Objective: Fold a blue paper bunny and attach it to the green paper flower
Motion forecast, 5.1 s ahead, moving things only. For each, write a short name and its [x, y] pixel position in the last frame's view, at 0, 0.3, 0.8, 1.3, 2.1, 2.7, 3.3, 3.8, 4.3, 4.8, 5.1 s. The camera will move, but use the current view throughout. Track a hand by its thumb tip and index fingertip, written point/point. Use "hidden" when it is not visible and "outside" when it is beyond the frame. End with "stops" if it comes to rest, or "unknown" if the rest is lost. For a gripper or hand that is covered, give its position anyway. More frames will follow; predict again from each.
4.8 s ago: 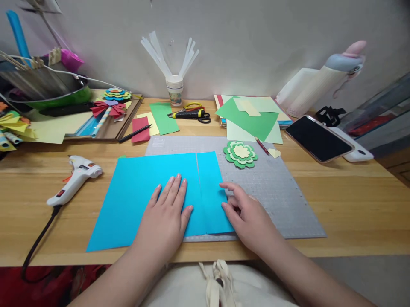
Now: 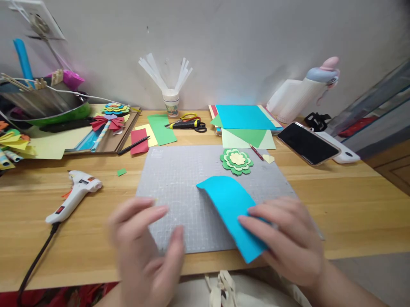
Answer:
blue paper strip: [236, 213] [205, 207] [207, 203] [203, 190] [203, 192] stops
left hand: [186, 232]/[187, 208] [207, 235]/[213, 231] [206, 229]/[210, 234] [195, 239]/[203, 220] [208, 241]/[208, 217] [211, 244]/[210, 219] [212, 243]/[212, 217] [212, 242]/[213, 218] [212, 243]/[212, 218] [209, 241]/[209, 221] [209, 241]/[208, 221]
right hand: [253, 226]/[236, 223] [222, 236]/[214, 237] [223, 231]/[214, 231] [207, 195]/[208, 194] [207, 199]/[210, 199] [206, 197]/[198, 194] [206, 196]/[196, 194] [206, 195]/[197, 194] [206, 196]/[197, 193] [207, 204]/[196, 205] [207, 203]/[196, 204]

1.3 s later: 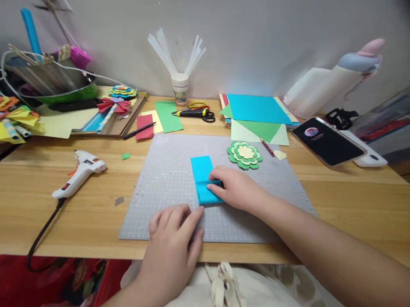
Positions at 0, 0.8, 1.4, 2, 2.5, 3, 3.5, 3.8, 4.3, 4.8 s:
left hand: [194, 228]/[203, 210] [207, 231]/[209, 208] [210, 235]/[210, 210] [211, 234]/[213, 208] [210, 233]/[214, 209] [210, 233]/[213, 210] [208, 232]/[209, 212] [207, 231]/[208, 211] [202, 229]/[201, 216] [205, 229]/[206, 210]
right hand: [210, 186]/[211, 185] [209, 190]/[212, 190] [208, 188]/[200, 184] [208, 187]/[198, 184] [209, 186]/[199, 184] [209, 187]/[199, 183] [209, 194]/[197, 194] stops

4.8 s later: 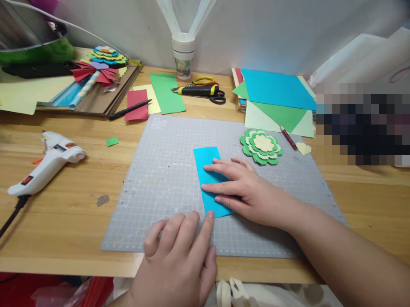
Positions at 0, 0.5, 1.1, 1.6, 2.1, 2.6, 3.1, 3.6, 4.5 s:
blue paper strip: [211, 182] [211, 182] [211, 181] [214, 182] [216, 183] [216, 183] [216, 177] [220, 182] [222, 193]
left hand: [213, 242]/[214, 216] [213, 243]/[214, 217] [215, 243]/[216, 217] [216, 243]/[218, 218] [214, 235]/[216, 224] [215, 219]/[217, 201] [216, 204]/[217, 211] [222, 211]/[229, 218] [231, 227]/[239, 230]
right hand: [219, 196]/[203, 193] [218, 195]/[203, 193] [221, 201]/[210, 190] [239, 236]/[220, 219] [252, 220]/[244, 230] [232, 216]/[220, 196] [229, 210]/[223, 205] [236, 218]/[232, 221] [248, 220]/[246, 228]

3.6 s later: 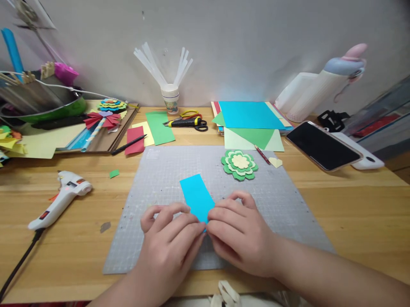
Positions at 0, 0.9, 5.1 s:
blue paper strip: [199, 201] [200, 210] [202, 200]
left hand: [201, 226]/[206, 231] [204, 237]/[212, 240] [201, 203]/[196, 186]
right hand: [213, 230]/[211, 234] [223, 232]/[222, 238] [208, 223]/[207, 199]

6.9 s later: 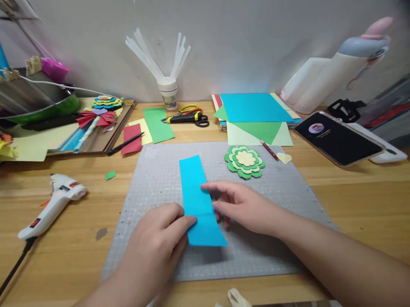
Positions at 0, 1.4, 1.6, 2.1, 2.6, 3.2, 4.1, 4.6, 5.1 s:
blue paper strip: [199, 202] [198, 188] [198, 189] [198, 188] [198, 189] [198, 189] [199, 190] [205, 220] [227, 216]
left hand: [182, 224]/[196, 221] [191, 224]/[204, 221] [192, 224]/[204, 221] [191, 224]/[203, 223] [200, 231]/[212, 218] [176, 230]/[179, 228] [201, 216]/[196, 195] [205, 257]/[210, 259] [160, 224]/[170, 226]
right hand: [213, 203]/[200, 191] [212, 208]/[219, 210] [215, 206]/[216, 209] [218, 237]/[206, 220] [223, 235]/[217, 231] [224, 233]/[222, 237] [225, 189]/[219, 192] [217, 207]/[205, 197] [220, 207]/[206, 188]

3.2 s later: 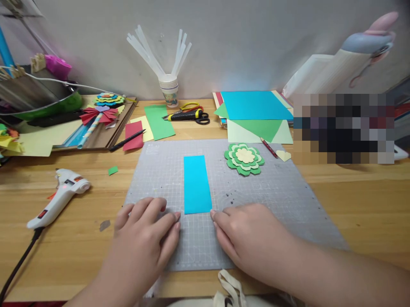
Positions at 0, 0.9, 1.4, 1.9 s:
blue paper strip: [197, 185] [198, 186] [204, 213] [225, 211]
left hand: [175, 223]/[178, 221] [200, 211]/[195, 190] [203, 248]/[207, 250] [160, 216]/[170, 219]
right hand: [222, 226]/[220, 230] [223, 185]/[218, 188] [215, 201]/[204, 192] [219, 202]/[205, 184]

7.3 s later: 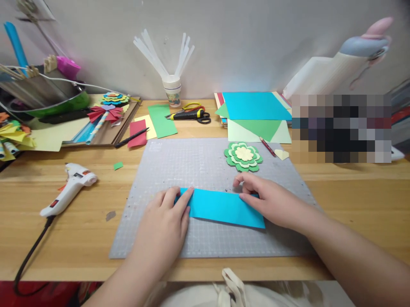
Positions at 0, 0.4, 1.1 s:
blue paper strip: [221, 207] [236, 208] [265, 101]
left hand: [187, 206]/[193, 189] [180, 198]/[186, 184] [176, 205]/[183, 194]
right hand: [243, 194]/[235, 189] [256, 198]/[247, 195] [274, 110]/[269, 106]

